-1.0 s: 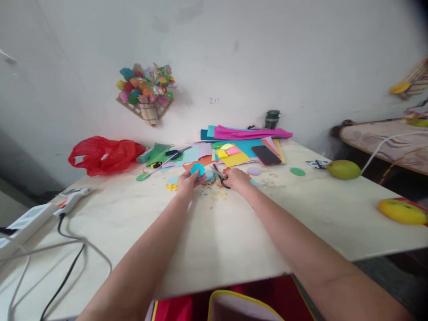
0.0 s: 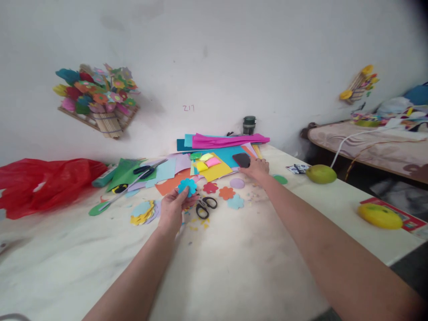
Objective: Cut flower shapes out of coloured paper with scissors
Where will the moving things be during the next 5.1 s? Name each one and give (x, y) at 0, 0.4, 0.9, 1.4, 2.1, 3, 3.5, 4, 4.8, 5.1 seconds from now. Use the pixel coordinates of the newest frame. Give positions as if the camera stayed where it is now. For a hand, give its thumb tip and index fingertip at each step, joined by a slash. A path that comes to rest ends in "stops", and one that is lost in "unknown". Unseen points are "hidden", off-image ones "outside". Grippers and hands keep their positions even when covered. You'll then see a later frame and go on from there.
bright blue paper flower: (187, 187) (188, 188) (188, 190) (192, 193) (193, 194) stops
left hand: (191, 189)/(190, 190) (192, 189)/(191, 191) (192, 190)/(190, 192) (196, 195)/(193, 197) (197, 196)/(194, 197) (199, 197)/(196, 197) (201, 198)/(199, 195) (201, 200)/(199, 198) (196, 196)/(195, 198) (197, 196)/(193, 200)
right hand: (239, 168)/(250, 160) (239, 166)/(249, 159) (252, 166)/(253, 157) (259, 176)/(255, 168) (257, 176)/(252, 170) (250, 173)/(250, 171) (210, 178)/(210, 181) (201, 189)/(203, 195) stops

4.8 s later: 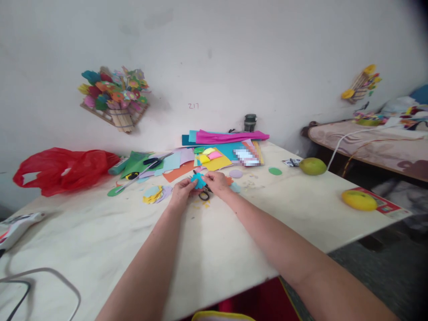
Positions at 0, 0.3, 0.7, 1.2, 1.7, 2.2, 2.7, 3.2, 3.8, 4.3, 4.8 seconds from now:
bright blue paper flower: (199, 181) (199, 180) (198, 180) (199, 180) (200, 180) (202, 174) stops
left hand: (198, 181)/(198, 184) (200, 181)/(196, 185) (199, 182)/(195, 186) (200, 182)/(197, 185) (202, 181)/(198, 185) (204, 174)/(200, 179) stops
right hand: (202, 177)/(203, 182) (202, 177)/(203, 182) (202, 177)/(203, 182) (204, 178)/(204, 183) (205, 178)/(205, 182) (208, 171)/(210, 177) (236, 159)/(242, 150) (240, 163)/(251, 152) (238, 161)/(248, 151) (240, 165)/(247, 151) (243, 162)/(245, 148)

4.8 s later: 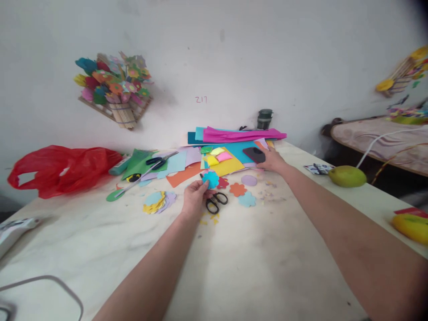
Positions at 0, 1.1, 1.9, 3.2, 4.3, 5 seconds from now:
bright blue paper flower: (211, 180) (192, 192) (187, 195) (186, 196) (184, 196) (181, 198)
black-handled scissors: (214, 200) (214, 200) (209, 191) (208, 190) (206, 192) (207, 204)
black smartphone: (255, 155) (260, 163) stops
left hand: (212, 181)/(208, 186) (196, 198)/(191, 197) (191, 198)/(192, 194) (191, 200)/(193, 197) (189, 198)/(191, 195) (187, 199)/(187, 195)
right hand: (256, 165)/(259, 149) (200, 186)/(201, 188) (211, 196)/(217, 190) (202, 197)/(204, 187) (197, 199)/(203, 190) (199, 210)/(206, 210)

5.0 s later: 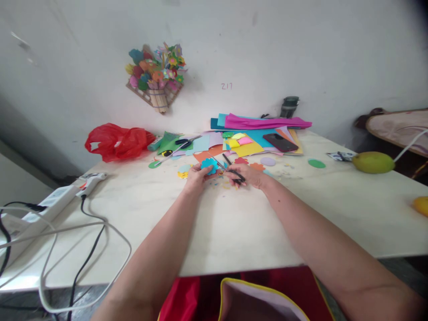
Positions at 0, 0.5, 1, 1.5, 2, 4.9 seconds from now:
black-handled scissors: (231, 172) (231, 172) (228, 172) (227, 172) (226, 173) (234, 161)
right hand: (224, 176)/(228, 178) (224, 178)/(228, 179) (221, 176)/(224, 178) (217, 176)/(223, 178) (218, 176)/(223, 177) (227, 166)/(230, 160)

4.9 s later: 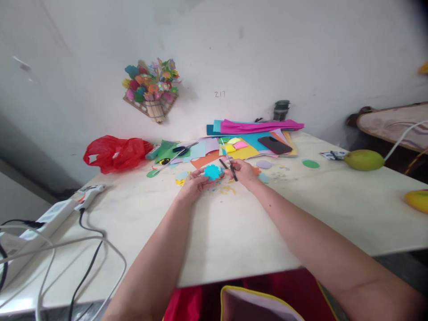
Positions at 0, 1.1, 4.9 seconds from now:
bright blue paper flower: (213, 172) (217, 185) (208, 194)
left hand: (209, 177)/(209, 169) (216, 181)/(214, 182) (180, 180)/(177, 171)
right hand: (224, 171)/(227, 165) (221, 179)/(222, 170) unknown

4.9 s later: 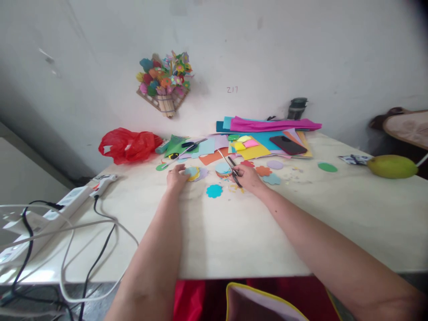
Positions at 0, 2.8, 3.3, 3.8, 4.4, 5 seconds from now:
bright blue paper flower: (214, 191) (214, 191) (214, 191) (214, 188) (213, 177) (211, 173)
left hand: (188, 175)/(185, 166) (191, 167)/(187, 163) (214, 190)/(210, 183) (213, 190)/(210, 184) (213, 176)/(207, 173) (208, 171)/(205, 173)

